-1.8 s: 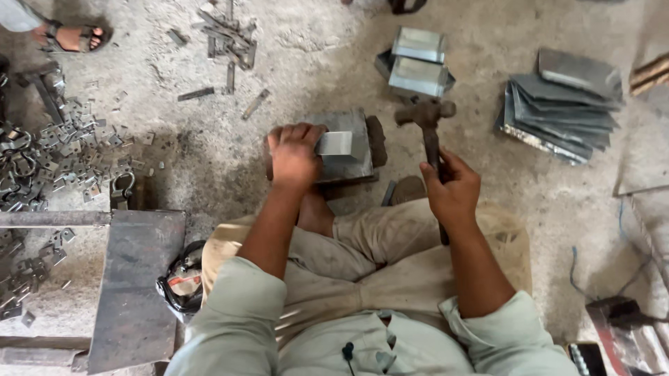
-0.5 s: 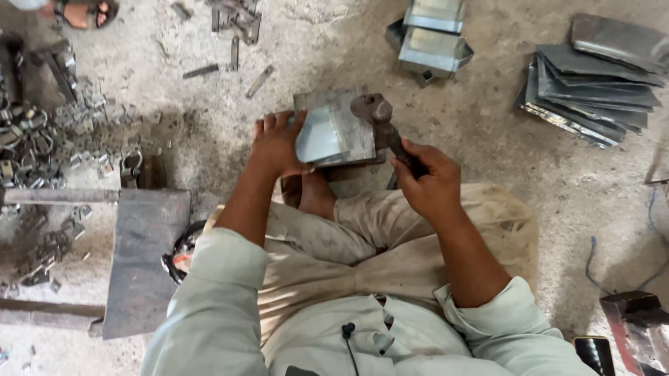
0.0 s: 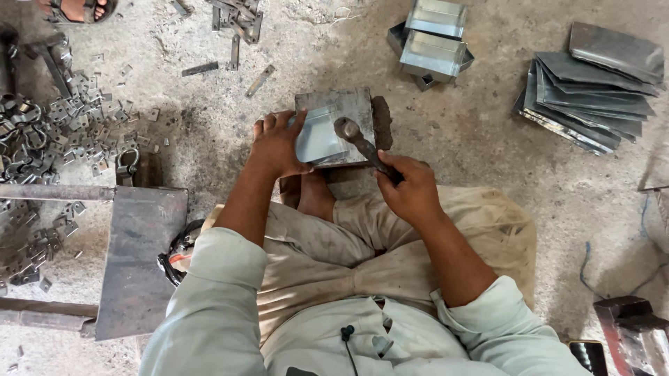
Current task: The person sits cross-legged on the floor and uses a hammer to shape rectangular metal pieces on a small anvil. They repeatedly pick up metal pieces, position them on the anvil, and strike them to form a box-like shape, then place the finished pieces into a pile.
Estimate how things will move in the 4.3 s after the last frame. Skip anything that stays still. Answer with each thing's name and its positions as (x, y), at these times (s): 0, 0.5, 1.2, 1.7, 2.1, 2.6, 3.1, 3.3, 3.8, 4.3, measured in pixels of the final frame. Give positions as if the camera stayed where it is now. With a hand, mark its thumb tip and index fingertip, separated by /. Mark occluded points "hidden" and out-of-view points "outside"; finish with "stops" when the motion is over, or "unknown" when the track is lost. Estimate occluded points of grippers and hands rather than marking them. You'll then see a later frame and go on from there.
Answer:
ball-peen hammer: (376, 157) (403, 146) (387, 145) (385, 151) (382, 157) (381, 164) (383, 172) (373, 166) stops
folded sheet-metal box: (317, 135) (307, 159) (303, 155) (305, 155) (323, 148) (322, 158) (205, 44) (185, 39) stops
pair of open sheet-metal boxes: (434, 38) (434, 38) (434, 38) (434, 38) (434, 38) (434, 38) (434, 38) (434, 38) (434, 38) (420, 27)
left hand: (307, 173)/(303, 110) (305, 158)/(288, 125) (301, 151)/(292, 146) (304, 175)/(280, 126) (317, 191)/(291, 112) (310, 199)/(304, 134) (238, 77)/(200, 53) (288, 115)/(259, 97) (314, 125)/(291, 107) (317, 128)/(295, 108)
right hand: (377, 173)/(380, 153) (405, 160)/(418, 138) (383, 161)/(390, 142) (383, 162)/(389, 148) (378, 167)/(386, 153) (376, 169)/(388, 149) (382, 170)/(394, 149) (388, 163)/(400, 143) (417, 117)/(428, 94) (420, 85)/(423, 34)

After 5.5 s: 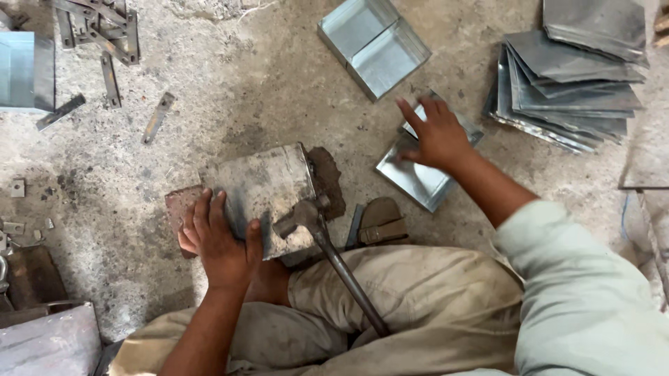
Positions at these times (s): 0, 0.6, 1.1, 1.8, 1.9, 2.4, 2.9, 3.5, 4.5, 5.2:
ball-peen hammer: (332, 254) (332, 254) (332, 254) (332, 254) (332, 254) (332, 254) (370, 254) outside (345, 267) (347, 238)
folded sheet-metal box: (390, 59) (388, 67) (424, 174) (424, 215) (417, 247) (278, 304) (244, 244) (249, 241) (257, 235) (253, 236)
folded sheet-metal box: (358, 23) (363, 25) (432, 123) (441, 153) stops
pair of open sheet-metal boxes: (429, 151) (425, 166) stops
left hand: (258, 220)/(220, 194) (266, 217)/(229, 190) (260, 219)/(223, 193) (248, 236)/(229, 211) (260, 244)/(258, 213) (266, 262)/(264, 243) (225, 231)/(231, 206) (254, 221)/(262, 205) (257, 217)/(263, 200) (236, 213)/(243, 187)
right hand: (405, 158)/(397, 101) (400, 87)/(359, 43) (422, 201)/(407, 140) (472, 225)/(447, 210) (475, 257)/(442, 247) (355, 308)/(351, 299) (357, 242)/(348, 233) outside/(506, 372) (347, 274)/(351, 239) (346, 249)/(348, 218)

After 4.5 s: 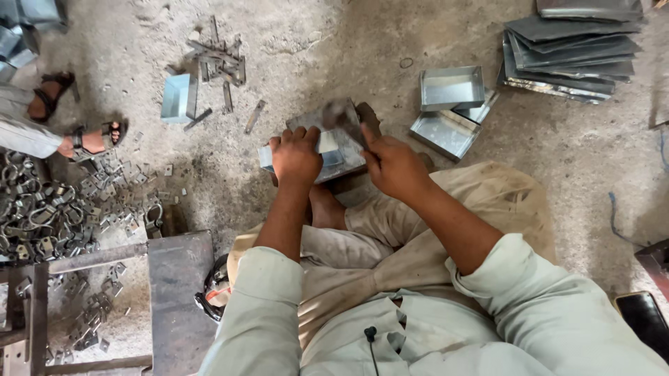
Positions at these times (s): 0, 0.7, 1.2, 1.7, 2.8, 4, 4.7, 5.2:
ball-peen hammer: (361, 141) (373, 158) (370, 148) (375, 144) (362, 151) (388, 141) (460, 116) (374, 134)
folded sheet-metal box: (308, 154) (307, 158) (304, 157) (303, 157) (299, 174) (317, 174) (303, 152) (301, 153)
left hand: (309, 147)/(313, 137) (295, 145)/(300, 130) (316, 158)/(291, 132) (317, 191)/(294, 134) (303, 170)/(274, 147) (307, 161)/(305, 134) (300, 152)/(306, 139) (298, 153)/(305, 142)
right hand: (365, 153)/(364, 122) (373, 168)/(374, 146) (367, 158)/(369, 135) (372, 155)/(376, 132) (360, 159)/(364, 138) (382, 145)/(386, 130) (423, 143)/(451, 120) (373, 154)/(377, 127)

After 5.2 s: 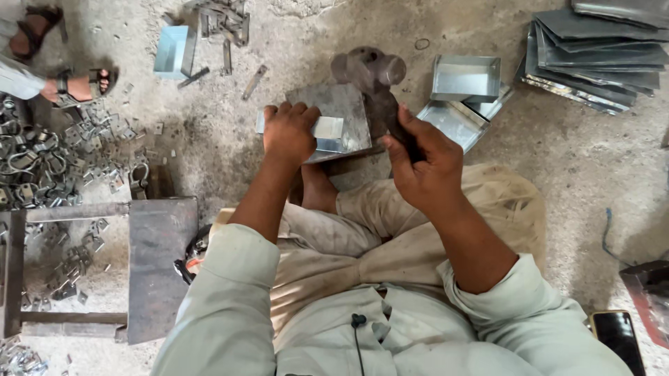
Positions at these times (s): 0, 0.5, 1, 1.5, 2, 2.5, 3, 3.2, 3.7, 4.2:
ball-peen hammer: (392, 120) (365, 134) (364, 139) (386, 149) (382, 143) (357, 142) (376, 143) (374, 149) (370, 161) (370, 161)
folded sheet-metal box: (308, 131) (309, 130) (309, 132) (320, 144) (310, 158) (304, 158) (304, 168) (278, 152) (195, 103) (195, 103)
left hand: (306, 130)/(314, 119) (305, 130)/(313, 120) (306, 130)/(314, 119) (313, 133)/(304, 114) (315, 173)/(292, 117) (300, 148)/(287, 130) (305, 172)/(292, 142) (278, 172)/(264, 129) (250, 145)/(234, 140) (250, 151)/(242, 150)
right hand: (388, 142)/(397, 113) (369, 150)/(371, 122) (368, 153)/(368, 127) (384, 158)/(388, 135) (384, 156)/(389, 131) (363, 160)/(363, 133) (375, 154)/(381, 138) (373, 158)/(375, 138) (407, 131)/(418, 112) (444, 114)/(451, 106)

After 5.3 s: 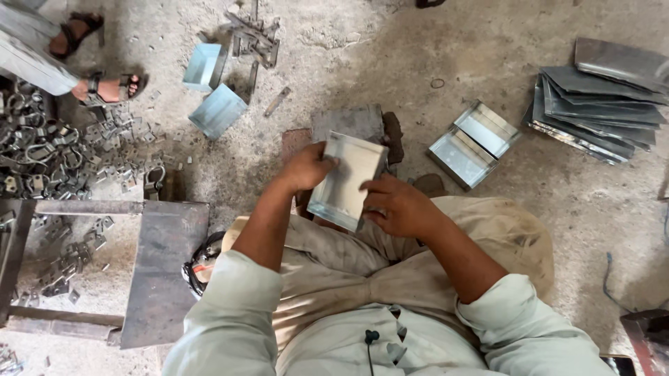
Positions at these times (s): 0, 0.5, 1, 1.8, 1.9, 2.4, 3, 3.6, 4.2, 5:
ball-peen hammer: hidden (390, 167) (422, 179) (398, 149) (403, 135) (398, 146) (398, 165) (402, 142) (398, 158) (384, 156)
folded sheet-metal box: (347, 181) (329, 140) (324, 145) (327, 146) (328, 146) (331, 147) (338, 156) (341, 150) (337, 147) (312, 172)
left hand: (336, 158)/(328, 148) (310, 136)/(314, 120) (325, 139)/(332, 129) (331, 147)/(339, 138) (331, 146)/(339, 137) (331, 146)/(339, 138) (330, 146)/(324, 127) (321, 188)/(329, 126) (323, 187)/(321, 124) (314, 167)/(300, 148)
right hand: (370, 212)/(371, 202) (390, 179)/(399, 155) (405, 172)/(411, 157) (414, 152)/(417, 155) (407, 148)/(415, 147) (398, 154)/(402, 137) (395, 171)/(399, 169) (401, 151)/(405, 136) (395, 159)/(400, 152) (387, 167)/(391, 156)

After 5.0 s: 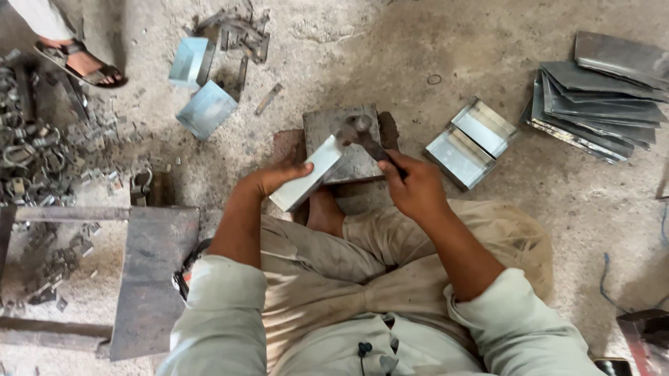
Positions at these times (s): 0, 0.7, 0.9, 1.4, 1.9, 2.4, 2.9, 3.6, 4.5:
ball-peen hammer: (380, 155) (405, 150) (414, 133) (395, 166) (435, 159) (436, 160) (491, 129) (410, 145) (399, 166)
folded sheet-metal box: (307, 173) (324, 162) (317, 144) (324, 130) (328, 146) (311, 159) (321, 150) (323, 152) (330, 154)
left hand: (310, 167)/(296, 148) (331, 183)/(289, 128) (345, 180)/(296, 125) (346, 170)/(296, 119) (331, 186)/(305, 130) (302, 153)/(283, 143) (317, 150)/(326, 137) (317, 148)/(325, 138) (331, 148)/(316, 127)
right hand: (384, 166)/(388, 154) (399, 156)/(404, 151) (412, 149)/(422, 127) (398, 178)/(406, 156) (425, 153)/(431, 150) (426, 157)/(432, 153) (473, 156)/(497, 137) (404, 162)/(411, 143) (395, 173)/(400, 154)

